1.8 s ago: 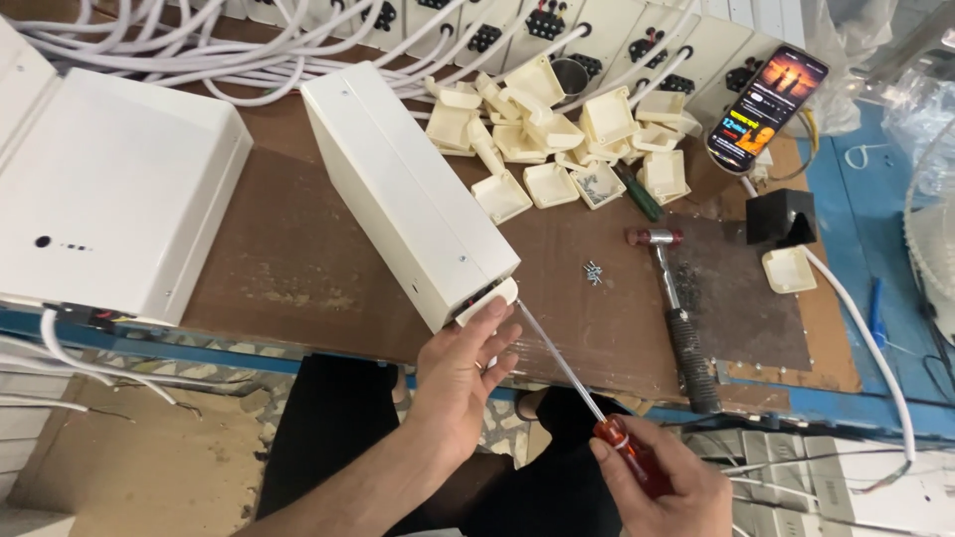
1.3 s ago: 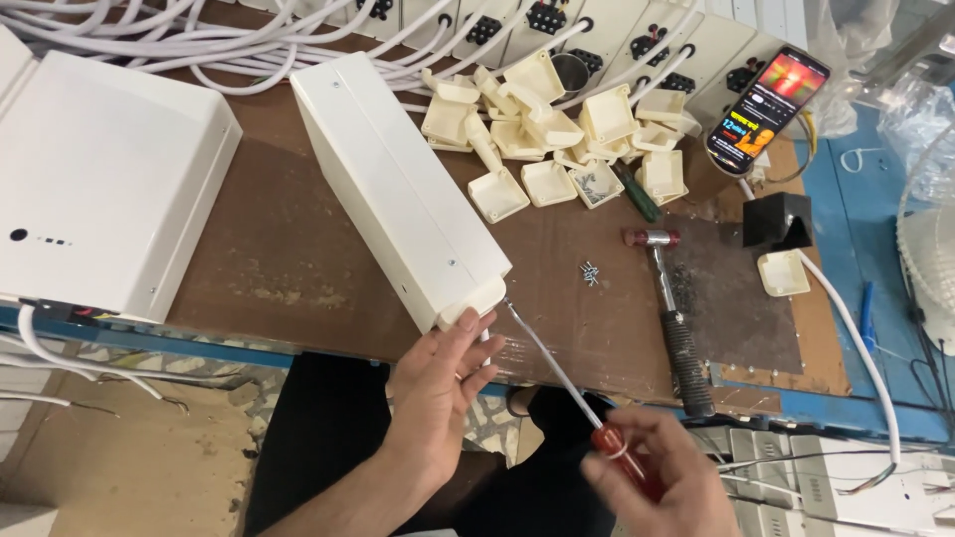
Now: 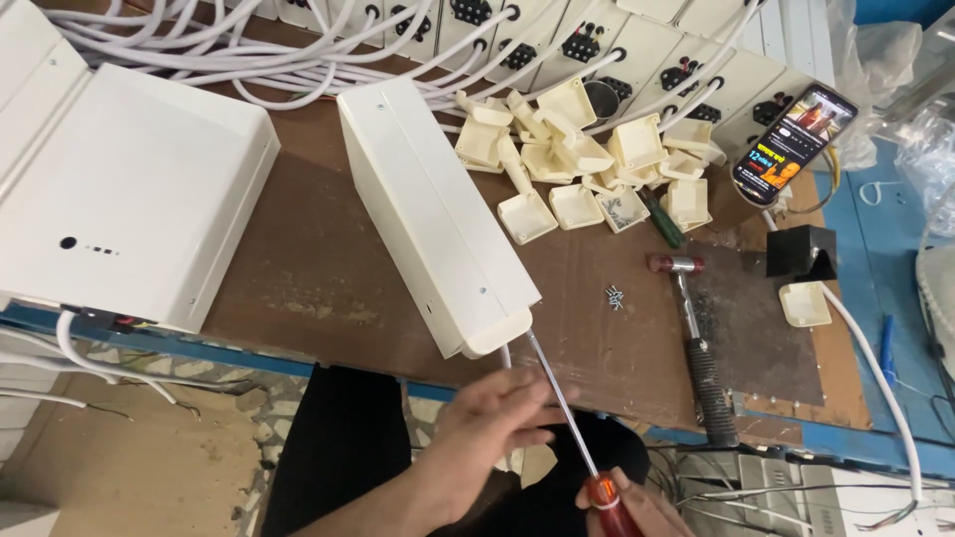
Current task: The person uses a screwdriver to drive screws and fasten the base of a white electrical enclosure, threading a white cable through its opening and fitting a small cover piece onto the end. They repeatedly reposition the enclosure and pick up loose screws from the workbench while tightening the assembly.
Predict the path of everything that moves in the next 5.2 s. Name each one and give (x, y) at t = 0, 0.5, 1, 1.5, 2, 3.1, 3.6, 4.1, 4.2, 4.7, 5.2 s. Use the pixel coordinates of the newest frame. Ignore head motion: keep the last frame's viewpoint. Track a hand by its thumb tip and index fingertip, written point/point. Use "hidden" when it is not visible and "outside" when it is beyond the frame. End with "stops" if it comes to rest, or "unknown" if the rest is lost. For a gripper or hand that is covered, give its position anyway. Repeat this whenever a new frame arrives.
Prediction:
red-handled screwdriver: (591, 468) (583, 463) (582, 469) (577, 475) (569, 478) (664, 495) (608, 500) (606, 492) (602, 495) (590, 503) (574, 506)
small metal screw: hidden hidden hidden hidden hidden hidden (602, 355) (582, 352) (583, 353) (575, 353) (545, 356)
left hand: (539, 388)/(554, 381) (538, 382)/(559, 386) (538, 377)/(556, 380) (544, 379)/(559, 384) (524, 352)/(547, 362) (630, 336)/(612, 328) (596, 345)/(606, 339) (576, 344)/(577, 333) (575, 346)/(575, 334) (562, 348)/(564, 331) (547, 395)/(560, 384)
right hand: (627, 475)/(594, 498) (597, 505)/(610, 476) (587, 518)/(603, 488) (585, 530)/(605, 494) (579, 529)/(574, 508) outside/(646, 521) outside/(615, 525) (603, 528)/(621, 514) (600, 530)/(616, 518) outside outside/(565, 524)

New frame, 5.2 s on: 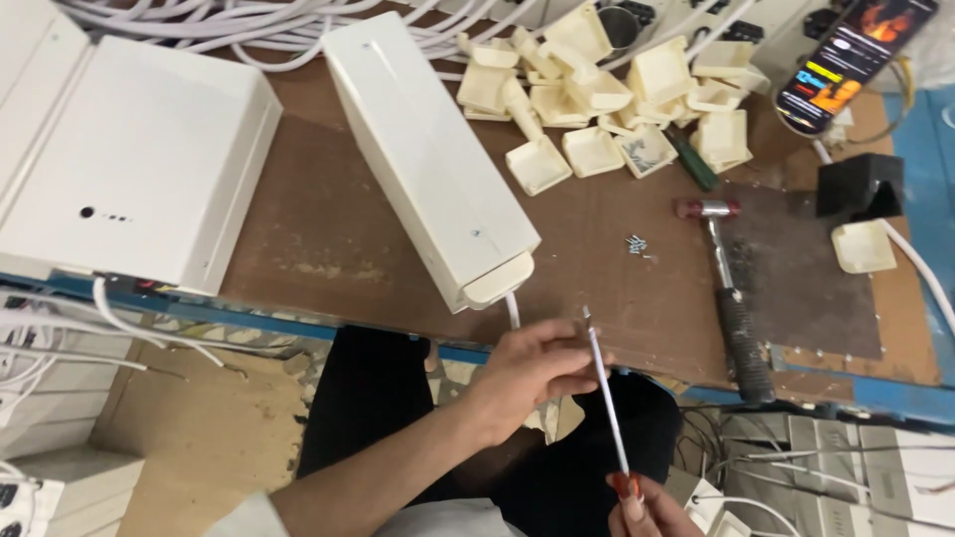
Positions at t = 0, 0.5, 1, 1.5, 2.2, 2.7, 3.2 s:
red-handled screwdriver: (622, 464) (610, 455) (600, 448) (614, 432) (631, 413) (600, 426) (563, 442)
white electrical enclosure with cable: (430, 161) (430, 161) (435, 155) (440, 154) stops
cream plastic cover: (498, 280) (502, 270) (518, 274) (524, 276) (520, 275) stops
left hand: (583, 354)/(598, 343) (461, 284)/(490, 279) (480, 296)/(510, 296) (490, 298)/(519, 303) (483, 286)/(513, 296) (493, 323)/(525, 325) (502, 326)/(523, 333)

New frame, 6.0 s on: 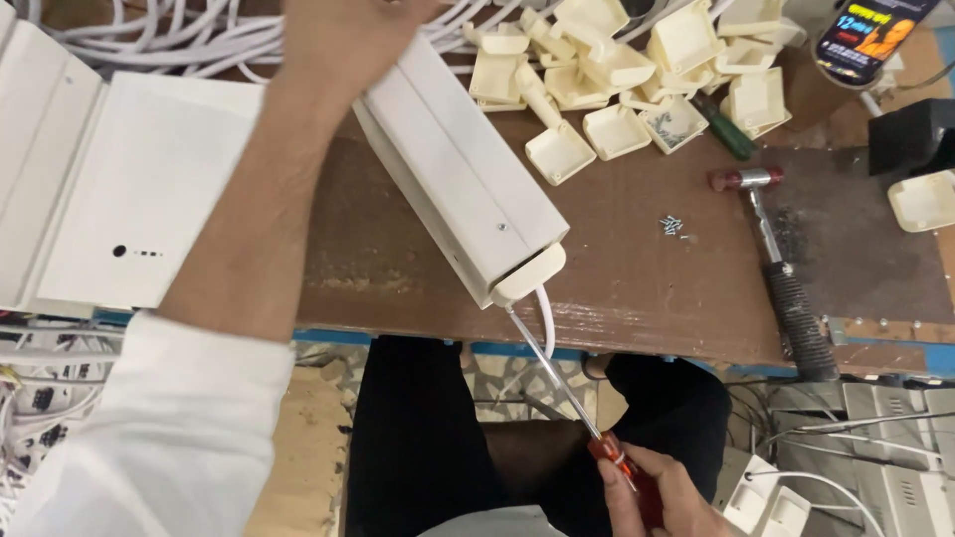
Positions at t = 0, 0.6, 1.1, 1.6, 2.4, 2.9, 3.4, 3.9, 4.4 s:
red-handled screwdriver: (594, 433) (602, 422) (596, 433) (609, 411) (597, 362) (607, 357) (580, 353) (571, 350) (578, 342)
white electrical enclosure with cable: hidden hidden (479, 181) (453, 144) (431, 102) (423, 104) (415, 92) stops
cream plastic cover: hidden hidden (541, 267) (532, 250) (537, 207) (529, 206) (494, 212) (480, 215) (481, 210)
right hand: (614, 458)/(633, 448) (607, 461)/(617, 445) (607, 468)/(603, 454) (635, 437)/(619, 433) (619, 368)/(606, 380) (626, 376)/(629, 363) (594, 379)/(603, 347) (585, 367)/(588, 359) (598, 361)/(592, 349)

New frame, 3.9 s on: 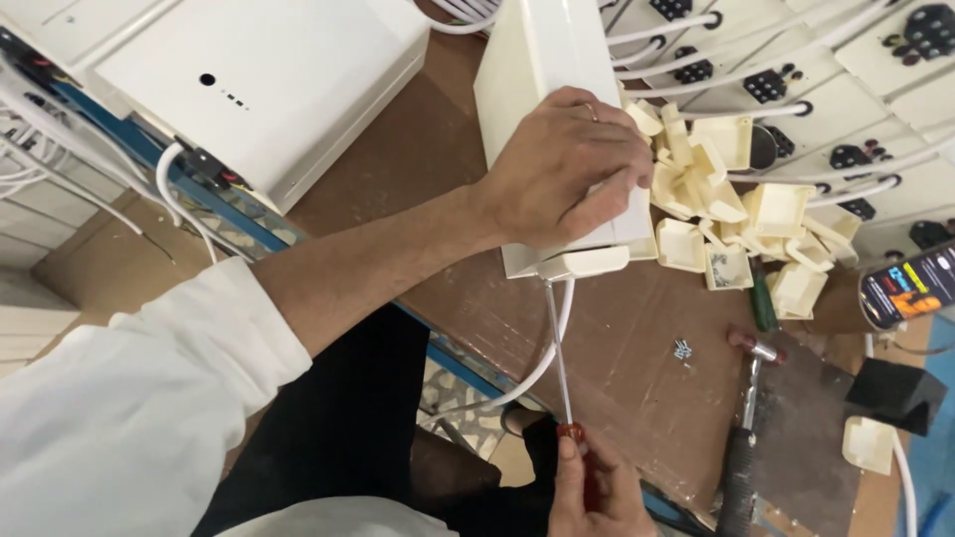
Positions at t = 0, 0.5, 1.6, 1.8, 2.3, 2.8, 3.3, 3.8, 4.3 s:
red-handled screwdriver: (569, 419) (571, 415) (573, 419) (623, 438) (658, 417) (660, 417) (660, 416) (654, 422) (643, 420)
left hand: (626, 185)/(631, 181) (626, 180)/(628, 178) (619, 181)/(629, 180) (618, 180)/(631, 178) (615, 189)/(626, 188) (616, 189)/(626, 186) (631, 220)/(622, 209) (625, 224)/(626, 213) (618, 220)/(624, 209)
right hand: (576, 441)/(576, 435) (582, 442)/(579, 428) (592, 444)/(573, 437) (632, 465)/(628, 454) (651, 456)/(667, 443) (670, 445)/(672, 436) (657, 446)/(688, 432) (645, 459)/(667, 438) (664, 453)/(647, 434)

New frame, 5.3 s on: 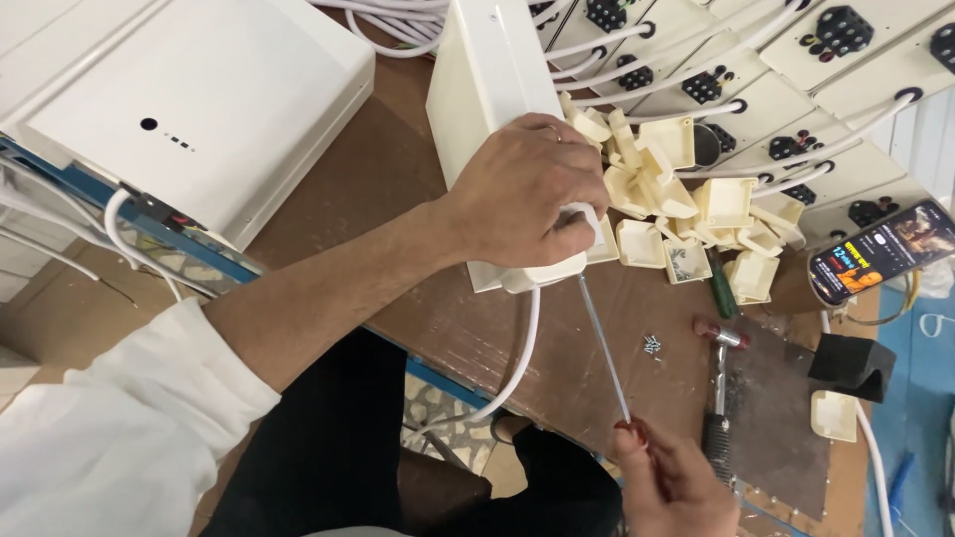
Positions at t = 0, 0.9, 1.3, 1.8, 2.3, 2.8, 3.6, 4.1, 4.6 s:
right hand: (630, 436)/(639, 425) (629, 457)/(648, 433) (659, 441)/(642, 447) (647, 440)/(636, 435) (658, 442)/(665, 430) (641, 444)/(667, 429) (657, 439)/(642, 440) (627, 436)/(652, 444) (623, 437)/(645, 427)

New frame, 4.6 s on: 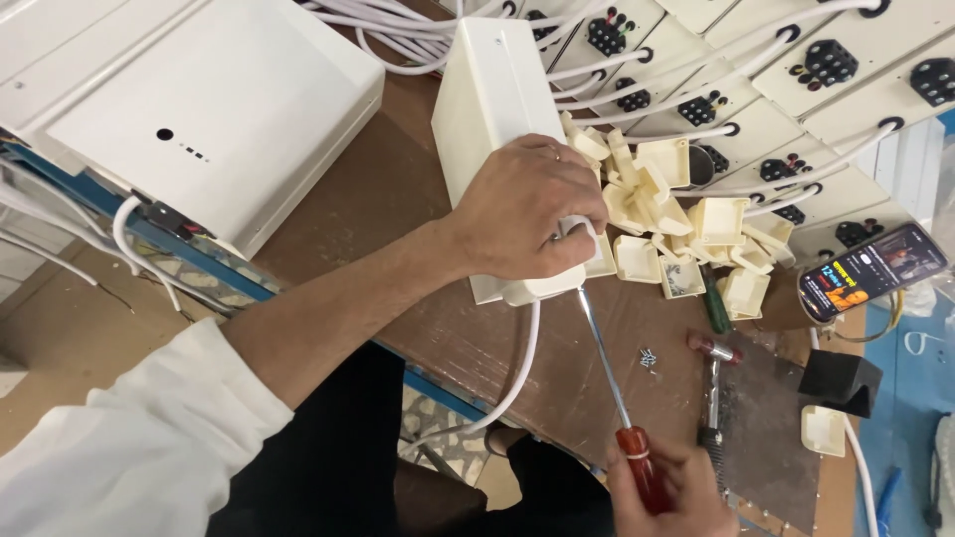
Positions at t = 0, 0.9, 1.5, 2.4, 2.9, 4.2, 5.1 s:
red-handled screwdriver: (627, 424) (587, 460) (546, 431) (552, 430) (551, 432) (609, 431) (615, 367)
left hand: (581, 243)/(587, 229) (582, 229)/(584, 226) (579, 226)/(580, 222) (578, 226)/(578, 222) (580, 230)/(582, 226) (576, 224)/(587, 221) (566, 222)/(577, 221)
right hand: (620, 451)/(642, 442) (584, 488)/(604, 463) (539, 467)/(572, 449) (548, 458)/(577, 444) (562, 458)/(563, 444) (601, 451)/(618, 449) (522, 300)/(559, 289)

